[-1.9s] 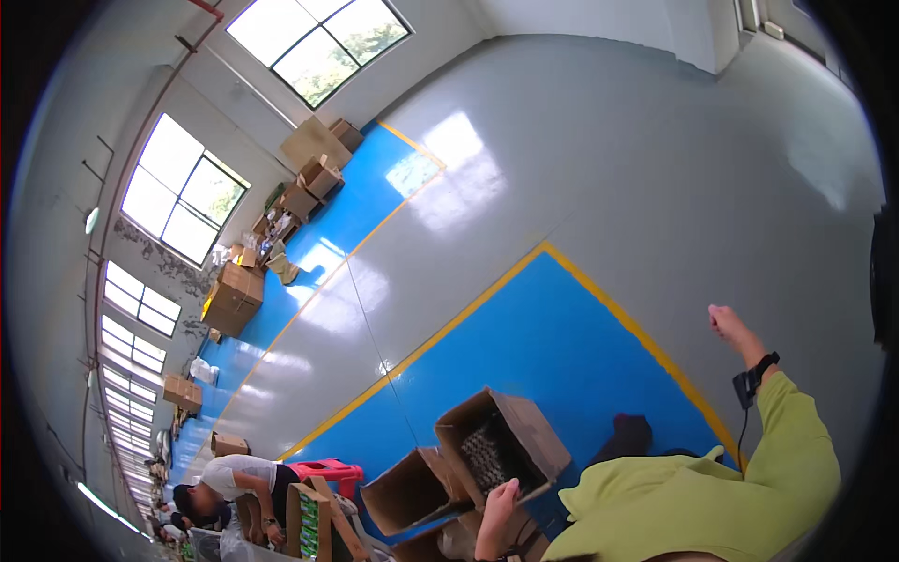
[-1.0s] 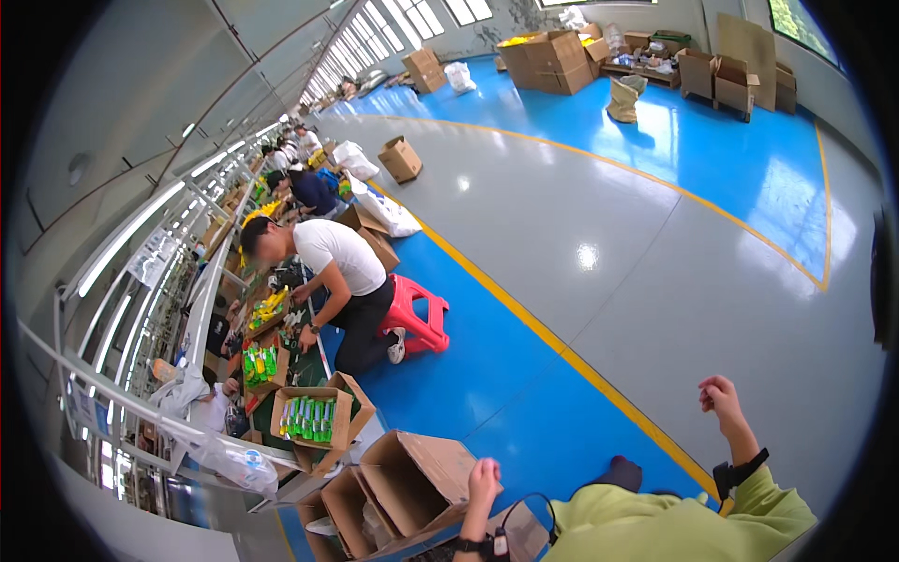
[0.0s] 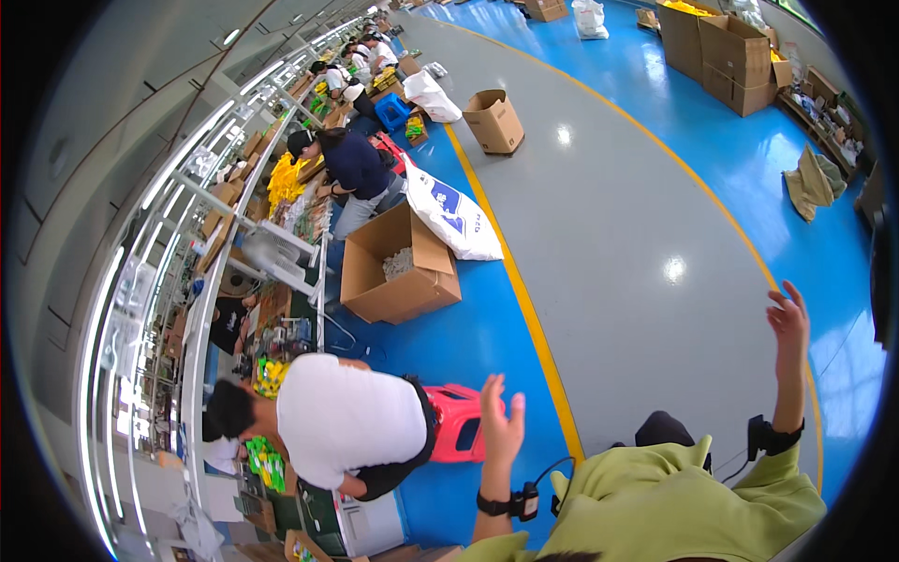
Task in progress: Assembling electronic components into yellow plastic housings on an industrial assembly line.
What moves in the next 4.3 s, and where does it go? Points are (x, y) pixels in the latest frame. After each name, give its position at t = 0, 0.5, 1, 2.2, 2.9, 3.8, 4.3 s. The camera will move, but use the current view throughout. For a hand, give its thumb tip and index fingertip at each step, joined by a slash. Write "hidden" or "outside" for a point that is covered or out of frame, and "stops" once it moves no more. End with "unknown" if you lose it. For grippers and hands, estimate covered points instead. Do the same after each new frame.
red plastic stool with patterned seat: (391, 152) (391, 152) (391, 152) (391, 152) (385, 162) (396, 160) (353, 148)
left hand: (518, 396)/(500, 378) (431, 275)/(421, 276) (423, 143)/(421, 144) (373, 141)/(376, 144) (377, 159)/(380, 164) (372, 161)/(376, 165) (325, 170)/(322, 177)
right hand: (789, 299)/(783, 281) (600, 117)/(602, 115) (568, 68)/(571, 65) (379, 111)/(380, 113) (377, 159)/(373, 164) (391, 158)/(391, 162) (353, 141)/(357, 145)

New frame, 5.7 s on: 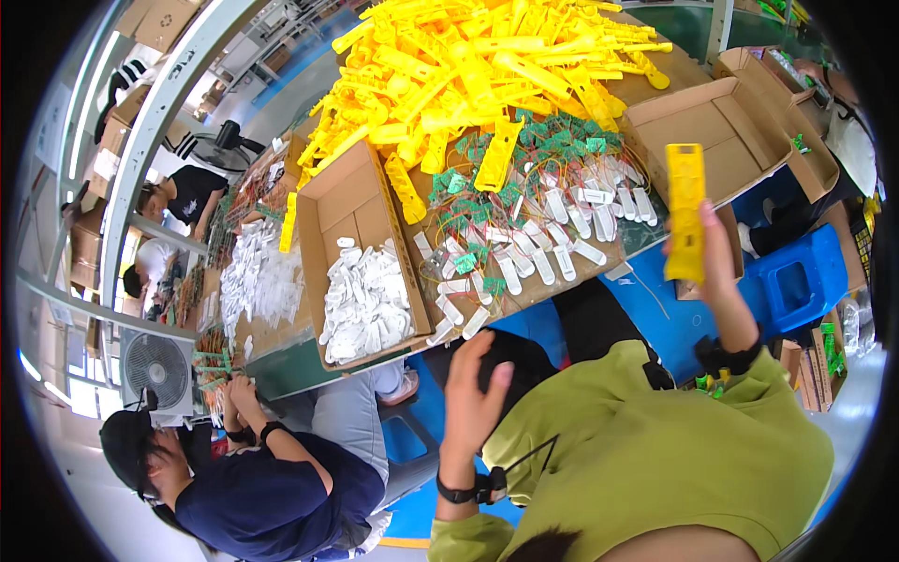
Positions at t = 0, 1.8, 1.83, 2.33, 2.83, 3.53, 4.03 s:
yellow plastic housing: (685, 211) (393, 211) (397, 195) (599, 12) hidden hidden hidden
empty shallow cardboard tray: (709, 138) (408, 191) (415, 192) (320, 167) (358, 64) (527, 19) outside
pile of yellow plastic housings: (471, 70) (471, 70) (471, 70) (471, 70) (507, 40) (456, 78) (460, 55)
left hand: (507, 367)/(488, 338) (324, 347)/(328, 308) (325, 346)/(329, 308) (251, 350)/(249, 325) (228, 272)/(229, 256) (323, 172)/(318, 165) (299, 259)/(313, 252)
right hand: (707, 200)/(675, 210) (413, 206)/(424, 189) (413, 189)/(425, 177) (603, 26)/(610, 10) (590, 44)/(584, 14) outside outside

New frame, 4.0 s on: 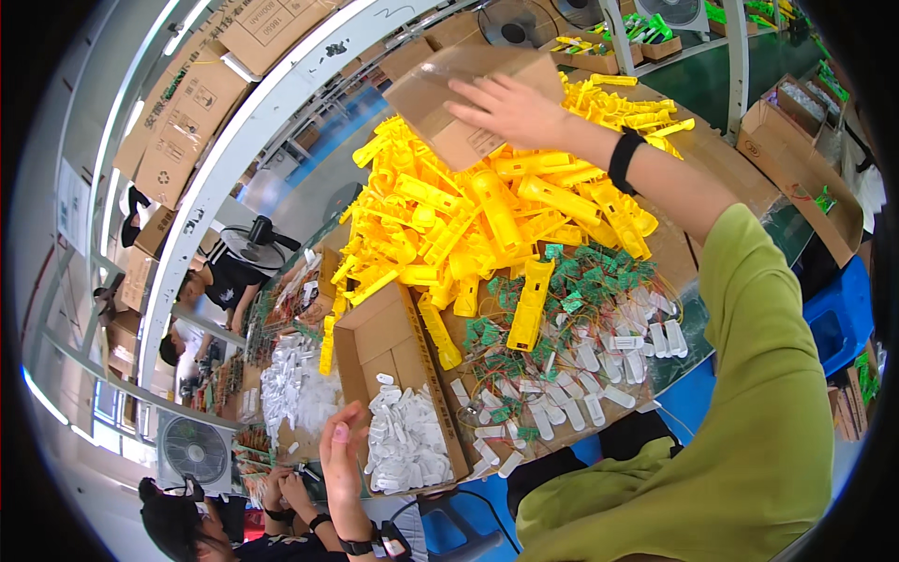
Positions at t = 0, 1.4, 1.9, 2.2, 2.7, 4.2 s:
empty shallow cardboard tray: (471, 101) (644, 98) (695, 70) (642, 59) (638, 84) (643, 160)
pile of yellow plastic housings: (478, 204) (517, 170) (531, 170) (531, 170) (543, 161) (494, 194)
left hand: (340, 426)/(352, 409) (314, 448)/(327, 429) (327, 419)/(344, 405) (324, 436)/(344, 424) (361, 411)/(375, 407) (322, 441)/(339, 425)
right hand: (504, 119)/(458, 95) (674, 113)/(652, 75) (692, 69)/(682, 26) (633, 60)/(621, 35) (636, 94)/(619, 60) (660, 265)/(616, 266)

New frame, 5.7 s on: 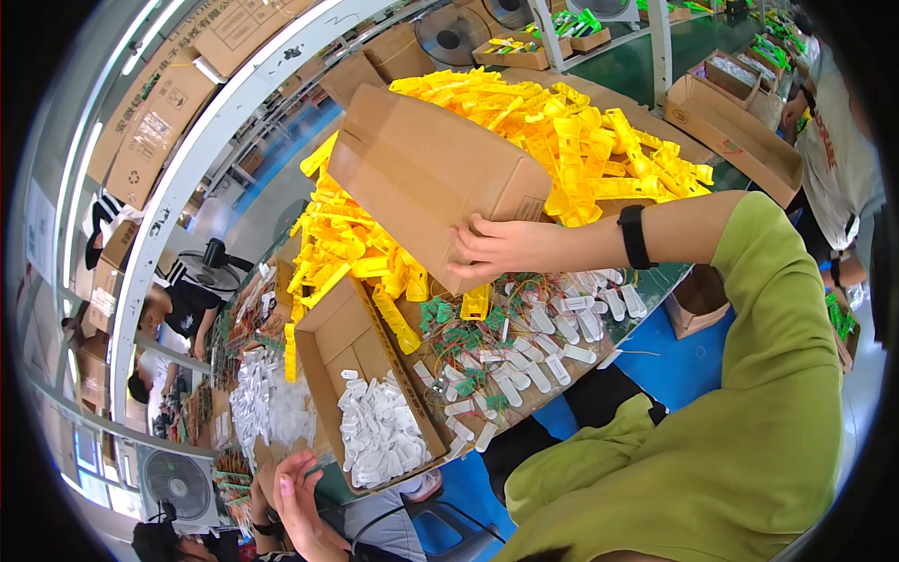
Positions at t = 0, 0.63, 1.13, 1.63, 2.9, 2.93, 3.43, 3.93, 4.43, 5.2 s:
empty shallow cardboard tray: (433, 183) (580, 125) (553, 137) (637, 119) (500, 51) (489, 51) (365, 123) (418, 148) (462, 128) (384, 87)
pile of yellow plastic housings: (485, 162) (423, 182) (422, 167) (436, 184) (436, 184) (436, 184) (446, 195) (375, 223) (378, 202) (394, 200)
left hand: (282, 478)/(297, 460) (276, 458)/(295, 438) (279, 438)/(301, 413) (276, 444)/(297, 422) (287, 447)/(303, 435) (287, 447)/(303, 435) (287, 477)/(300, 466) (292, 477)/(307, 463) (285, 469)/(304, 455) (295, 495)/(313, 482)
right hand: (491, 257)/(451, 265) (577, 179)/(541, 154) (546, 230)/(532, 215) (622, 130)/(604, 74) (489, 62)/(461, 24) (476, 60)/(447, 24) (363, 141)/(326, 124) (444, 182)/(377, 164) (563, 120)/(526, 45) (389, 88)/(349, 64)

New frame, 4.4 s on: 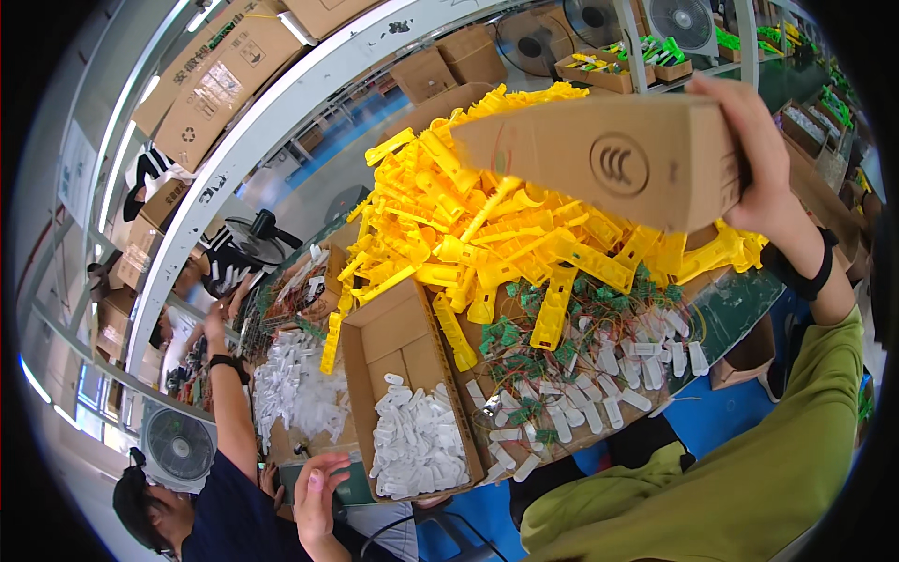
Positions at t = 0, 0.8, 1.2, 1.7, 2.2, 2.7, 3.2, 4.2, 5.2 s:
empty shallow cardboard tray: (604, 157) (479, 88) (520, 88) (618, 154) (719, 118) (765, 147) (653, 140) (478, 228) (478, 228)
pile of yellow plastic housings: (492, 218) (481, 208) (490, 209) (508, 216) (621, 218) stops
yellow plastic housing: (590, 261) (590, 261) (590, 261) (590, 261) (590, 261) (590, 261) (590, 261) (586, 287) (588, 493)
left hand: (313, 471)/(334, 457) (317, 497)/(337, 485) (323, 499)/(340, 483) (325, 499)/(342, 483) (327, 498)/(345, 475) (323, 489)/(338, 466) (322, 501)/(340, 480) (434, 423)/(430, 411) (543, 480)/(550, 460)
right hand: (697, 171)/(692, 88) (490, 87)/(453, 53) (533, 91)/(493, 58) (646, 211)/(603, 179) (712, 128)/(703, 77) (753, 156)/(741, 103) (747, 87)/(743, 71) (618, 283)/(609, 249) (633, 468)/(621, 438)

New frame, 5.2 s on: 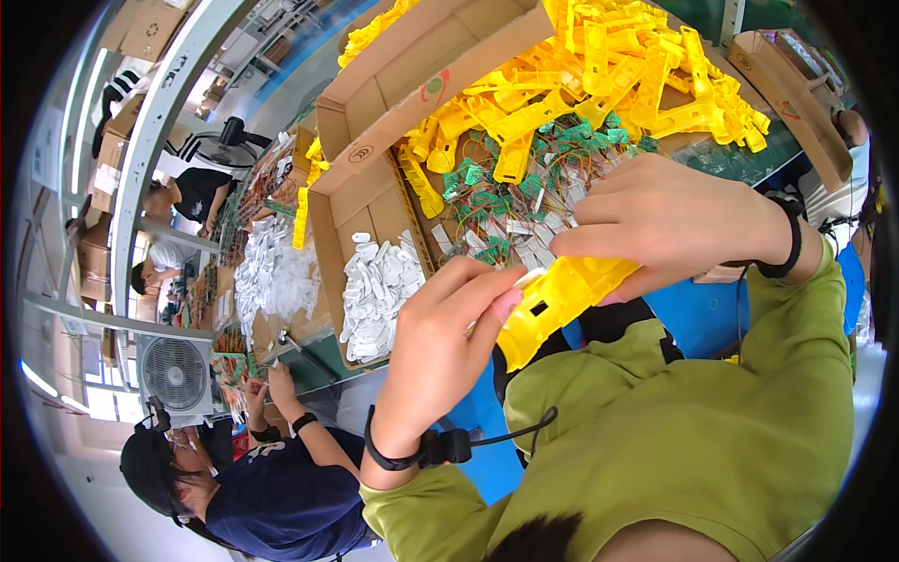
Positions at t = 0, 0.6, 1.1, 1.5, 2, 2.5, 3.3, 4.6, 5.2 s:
yellow plastic housing: (562, 299) (566, 375) (519, 306) (524, 265) (458, 162) (433, 196) (445, 172) (524, 134) (551, 147)
small white plastic insert: (530, 278) hidden hidden hidden (470, 223) (476, 279) (471, 272) (497, 205) (511, 252)
green circuit board with wires: hidden hidden hidden (614, 125) (601, 72) (581, 211) (524, 279) (529, 221) (548, 271)
left hand: (510, 298)/(516, 270) (548, 372)/(552, 346) (496, 307)/(515, 303) (502, 265)/(523, 265) (523, 193)/(506, 178) (565, 247)/(534, 206) (373, 255)/(524, 195) (479, 243)/(470, 206) (524, 286)/(501, 266)
right hand: (615, 291)/(596, 245) (604, 367)/(564, 335) (625, 133)/(623, 128) (624, 127)/(624, 121) (619, 69)/(616, 58) (608, 210)/(618, 200) (563, 286)/(589, 283) (553, 222)/(504, 199) (580, 276)/(530, 215)

